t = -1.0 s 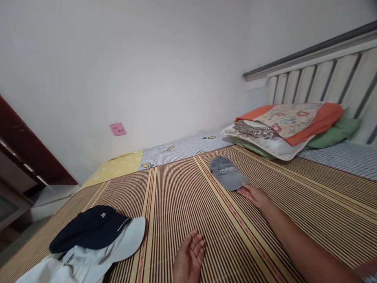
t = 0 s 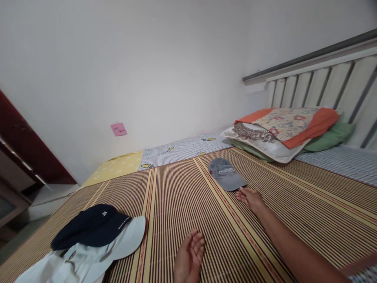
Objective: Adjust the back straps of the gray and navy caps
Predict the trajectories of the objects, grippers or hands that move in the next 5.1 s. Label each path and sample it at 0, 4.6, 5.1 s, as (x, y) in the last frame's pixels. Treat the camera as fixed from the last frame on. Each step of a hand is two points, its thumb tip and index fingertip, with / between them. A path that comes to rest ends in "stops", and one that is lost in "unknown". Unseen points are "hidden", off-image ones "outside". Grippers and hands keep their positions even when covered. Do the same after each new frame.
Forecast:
navy baseball cap: (92, 227) outside hidden
right hand: (240, 184)/(238, 186) outside outside

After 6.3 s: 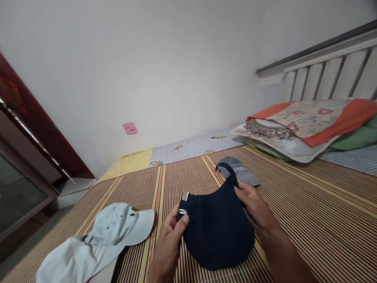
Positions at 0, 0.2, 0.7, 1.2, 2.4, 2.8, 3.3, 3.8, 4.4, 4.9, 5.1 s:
navy baseball cap: (217, 228) (221, 235) (215, 241) (212, 246) (215, 259) (216, 262) (217, 264) (212, 258) (217, 260) stops
left hand: (187, 212)/(187, 199) (190, 214)/(190, 205) (182, 215)/(180, 209) (186, 218)/(184, 216) (194, 227)/(195, 234) (198, 229)/(199, 243) (203, 227)/(201, 253) (192, 219)/(193, 227) (212, 238)/(202, 224) (203, 228)/(198, 221) (204, 229)/(199, 223)
right hand: (229, 187)/(222, 178) (232, 189)/(225, 185) (233, 185)/(234, 188) (233, 183)/(231, 185) (211, 216)/(218, 229) (213, 222)/(223, 234) (210, 232)/(219, 242) (207, 217)/(215, 232) (208, 218)/(212, 227) (220, 224)/(218, 221) (217, 225)/(215, 224)

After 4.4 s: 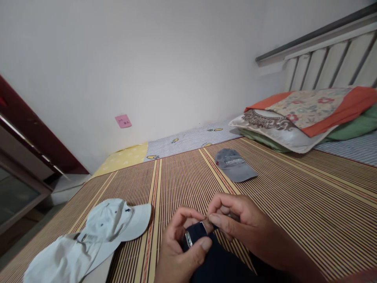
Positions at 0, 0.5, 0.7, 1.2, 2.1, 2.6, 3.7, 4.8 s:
navy baseball cap: (217, 262) (219, 262) (219, 262) (223, 262) (222, 265) (224, 268) (220, 270) (219, 273)
left hand: (212, 237)/(200, 221) (201, 227)/(195, 218) (203, 228)/(197, 220) (205, 228)/(199, 221) (207, 227)/(199, 224) (210, 237)/(202, 233) (203, 226)/(196, 234) (208, 231)/(197, 226)
right hand: (207, 215)/(211, 224) (220, 221)/(217, 217) (216, 222)/(215, 221) (213, 223)/(211, 223) (215, 224)/(216, 230) (213, 228)/(213, 231) (206, 239)/(200, 230) (215, 240)/(204, 236)

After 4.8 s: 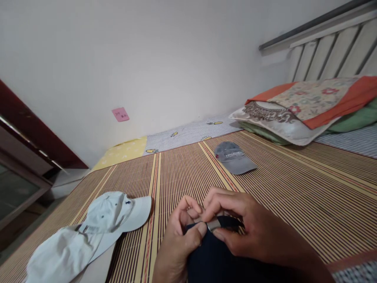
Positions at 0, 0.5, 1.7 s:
navy baseball cap: (221, 261) (223, 260) (219, 239)
left hand: (210, 221)/(198, 216) (209, 217)/(197, 212) (172, 206)/(186, 190)
right hand: (216, 230)/(206, 226) (213, 225)/(201, 217) (230, 179)/(220, 173)

